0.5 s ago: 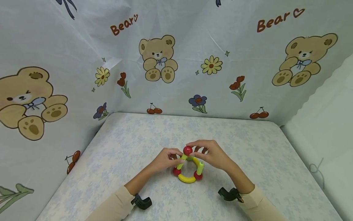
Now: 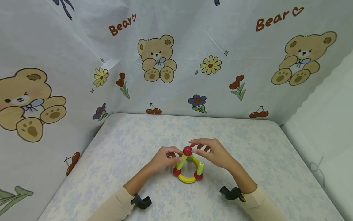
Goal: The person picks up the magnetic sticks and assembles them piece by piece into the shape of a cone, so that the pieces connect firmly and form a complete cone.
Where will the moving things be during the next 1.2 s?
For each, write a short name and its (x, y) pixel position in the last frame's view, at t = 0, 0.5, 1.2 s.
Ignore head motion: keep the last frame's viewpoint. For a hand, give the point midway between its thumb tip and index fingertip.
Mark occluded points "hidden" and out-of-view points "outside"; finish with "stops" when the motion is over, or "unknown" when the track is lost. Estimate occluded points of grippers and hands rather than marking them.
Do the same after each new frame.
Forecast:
right hand: (194, 149) (204, 158) (198, 169)

